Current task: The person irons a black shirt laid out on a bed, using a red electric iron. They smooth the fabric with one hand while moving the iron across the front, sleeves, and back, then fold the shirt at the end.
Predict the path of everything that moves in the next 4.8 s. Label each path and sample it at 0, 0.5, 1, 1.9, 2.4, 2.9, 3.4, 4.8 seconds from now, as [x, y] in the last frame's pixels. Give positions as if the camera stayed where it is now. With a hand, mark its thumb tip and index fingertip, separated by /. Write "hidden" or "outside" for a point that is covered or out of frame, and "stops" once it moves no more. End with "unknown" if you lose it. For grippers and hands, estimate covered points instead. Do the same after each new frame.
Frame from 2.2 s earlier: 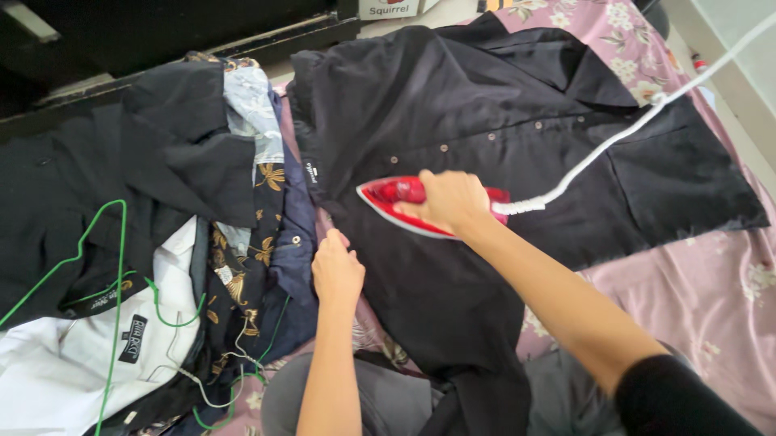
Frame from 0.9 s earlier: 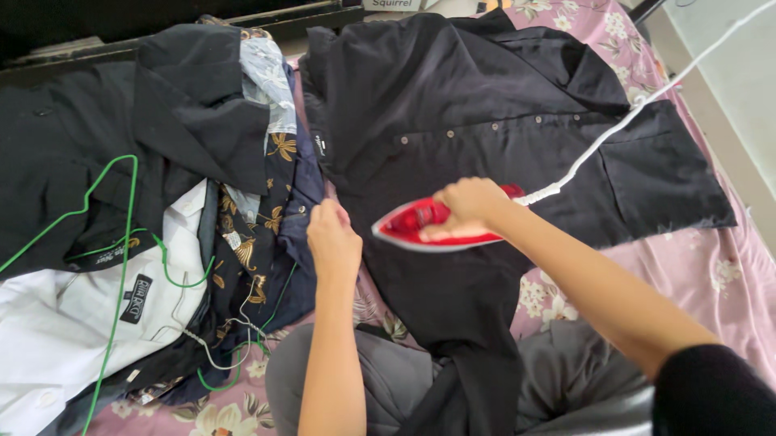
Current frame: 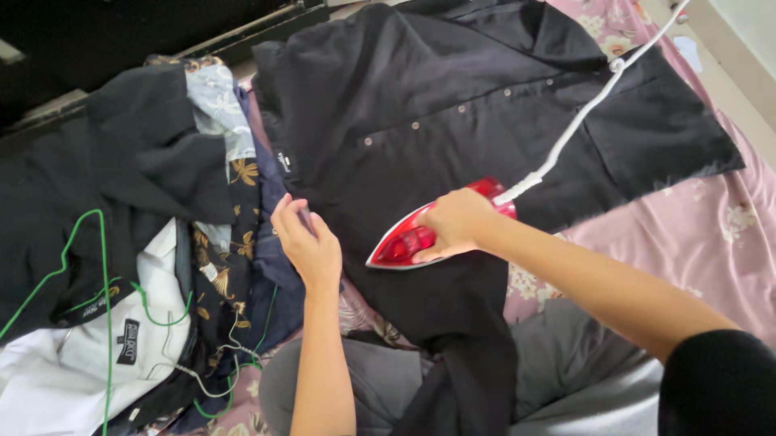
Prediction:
red electric iron: [441, 229] [588, 189] [508, 178] [625, 202] [571, 216] [637, 187] [695, 196] [714, 186]
black button-up shirt: [461, 145] [454, 150] [454, 150] [454, 150] [454, 150] [454, 150] [454, 150] [423, 150]
left hand: [314, 217]/[304, 204] [418, 227]/[394, 192] unknown
right hand: [417, 264]/[420, 227] [568, 173]/[592, 167] [479, 168]/[512, 159] [601, 178]/[633, 178] [536, 232]/[543, 202] [613, 162]/[631, 160] [689, 177]/[703, 175] [681, 177]/[705, 178]

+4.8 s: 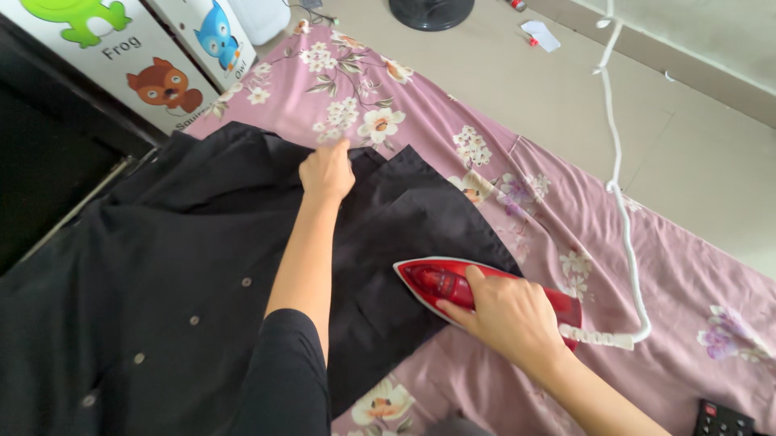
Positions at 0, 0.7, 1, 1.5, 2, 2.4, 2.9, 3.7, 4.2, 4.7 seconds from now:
red electric iron: [483, 298] [448, 233] [422, 195] [485, 282] [429, 198] [467, 257] [455, 241] [456, 328] [366, 249] [408, 313]
black button-up shirt: [230, 309] [231, 278] [215, 313] [215, 313] [215, 313] [215, 313] [215, 314] [216, 333] stops
left hand: [353, 162]/[348, 143] [346, 115]/[339, 71] [337, 272]/[330, 246] [344, 282]/[327, 249] [341, 283]/[326, 252] [335, 284]/[324, 253] [254, 263]/[237, 266] [319, 330]/[291, 300] [324, 329]/[297, 300] [315, 335]/[287, 306]
right hand: [441, 301]/[476, 286] [411, 227]/[448, 212] [388, 170]/[424, 164] [453, 269]/[493, 254] [394, 173]/[427, 164] [432, 236]/[467, 202] [428, 214]/[469, 199] [423, 318]/[459, 299] [328, 229]/[369, 215] [371, 303]/[413, 281]

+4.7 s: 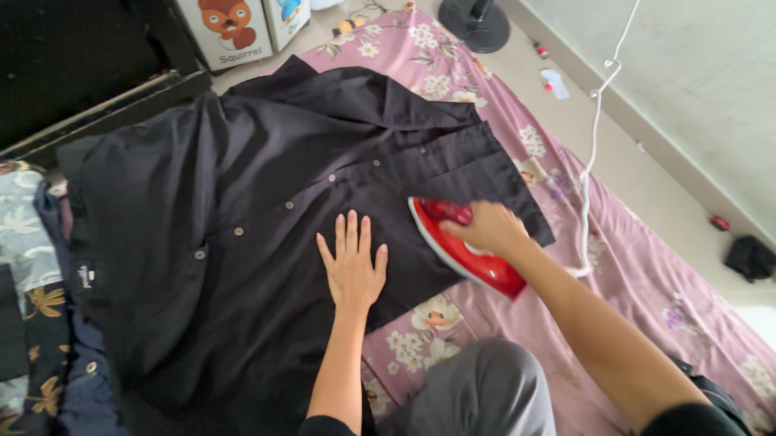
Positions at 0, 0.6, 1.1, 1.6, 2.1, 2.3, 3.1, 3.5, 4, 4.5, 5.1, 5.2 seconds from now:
red electric iron: [467, 245] [431, 194] [462, 236] [482, 195] [503, 192] [542, 237] [605, 241] [608, 239] [514, 175] [457, 182] stops
black button-up shirt: [279, 236] [279, 236] [279, 236] [279, 236] [279, 236] [279, 236] [297, 226] [324, 232] [312, 229] [306, 237] [306, 242] [314, 244]
left hand: [383, 247]/[364, 218] [385, 252]/[364, 227] [377, 251]/[357, 228] [377, 249]/[357, 226] [376, 248]/[358, 224] [379, 243]/[360, 222] [433, 188]/[435, 182] [502, 322]/[517, 306] [386, 309]/[353, 264] [368, 385]/[341, 361] [196, 344]/[158, 370] [190, 356]/[153, 376]
right hand: [442, 229]/[472, 223] [405, 168]/[440, 166] [437, 220]/[465, 213] [465, 171]/[499, 167] [483, 167]/[515, 164] [524, 216]/[548, 211] [594, 211]/[622, 221] [598, 212]/[627, 220] [503, 200]/[523, 176] [497, 188]/[513, 166] [554, 267]/[548, 261] [565, 274]/[556, 269]

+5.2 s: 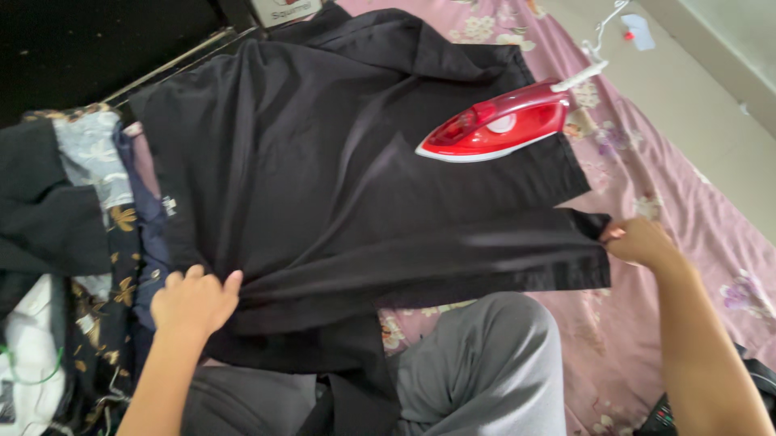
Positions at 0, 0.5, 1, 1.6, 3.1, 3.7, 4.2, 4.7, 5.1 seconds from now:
red electric iron: [496, 126] [496, 126] [496, 126] [479, 187] [483, 203] [500, 192] [359, 223] [341, 229] [457, 197]
pile of clothes on hangers: [70, 266] [70, 266] [70, 266] [70, 266] [70, 266] outside outside outside outside
left hand: [238, 276]/[209, 290] [255, 231]/[232, 201] [240, 215]/[200, 188] [249, 219]/[208, 186] [223, 304]/[191, 306] [181, 341]/[144, 292] [82, 351]/[78, 344] [214, 304]/[175, 301] [219, 294]/[204, 285]
right hand: [613, 242]/[604, 237] [582, 203]/[598, 201] [516, 143]/[533, 124] [452, 215]/[475, 190] [445, 214]/[473, 183] [480, 200]/[505, 172] [336, 249]/[356, 212] [316, 254]/[331, 219] [435, 208]/[458, 181]

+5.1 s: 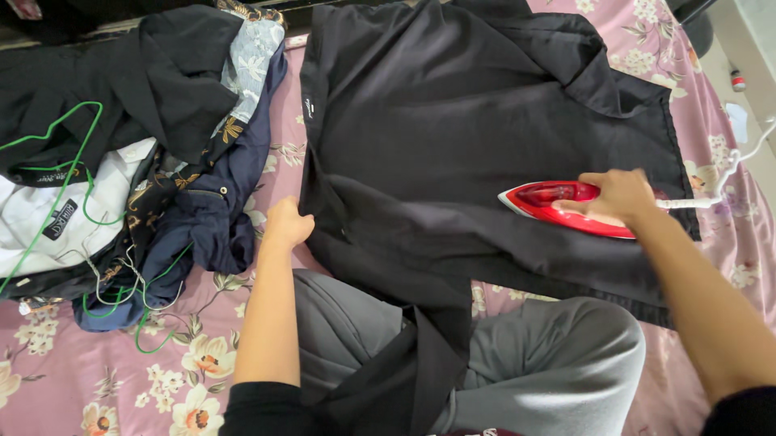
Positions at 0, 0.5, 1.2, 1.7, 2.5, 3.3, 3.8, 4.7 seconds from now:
red electric iron: [577, 208] [455, 191] [503, 195] [405, 139] [408, 166] [429, 194] [394, 111] [405, 158]
black button-up shirt: [473, 157] [465, 151] [471, 153] [461, 147] [458, 150] [463, 164] stops
left hand: [307, 217]/[296, 203] [340, 202]/[319, 204] [311, 202]/[311, 190] [293, 175]/[292, 176] [294, 169]/[290, 169] [297, 170]/[289, 168] [298, 165]/[291, 163] [296, 163]/[291, 162]
right hand: [555, 211]/[582, 194] [417, 210]/[443, 182] [475, 212]/[499, 191] [377, 146]/[404, 130] [377, 184]/[407, 165] [396, 222]/[408, 193] [352, 106]/[389, 94] [367, 166]/[403, 152]

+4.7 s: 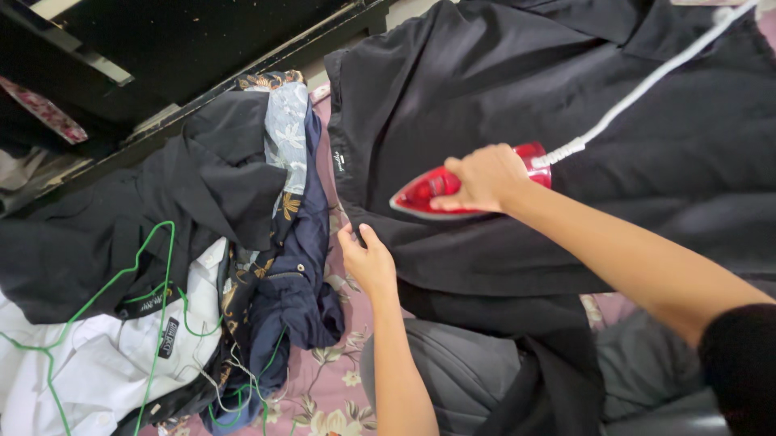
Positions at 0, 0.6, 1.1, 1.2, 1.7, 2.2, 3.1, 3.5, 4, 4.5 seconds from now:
red electric iron: [470, 185] [481, 190] [490, 191] [486, 184] [651, 142] outside [605, 169] outside [736, 128] [616, 138]
black button-up shirt: [533, 170] [540, 164] [549, 169] [543, 174] [535, 163] [534, 162] [551, 163] [554, 154] stops
left hand: [363, 226]/[356, 225] [362, 221]/[357, 220] [365, 224]/[358, 218] [367, 225]/[358, 221] [371, 221]/[354, 220] [349, 232]/[349, 240] [364, 236]/[356, 237] [439, 212]/[426, 194] [471, 205]/[441, 179] [470, 208]/[439, 182]
right hand: [434, 208]/[464, 178] [443, 222]/[458, 191] [449, 210]/[470, 180] [443, 199]/[463, 172] [603, 145]/[631, 126] outside [551, 189]/[567, 164] outside [687, 133]/[721, 104] [559, 146]/[581, 127]

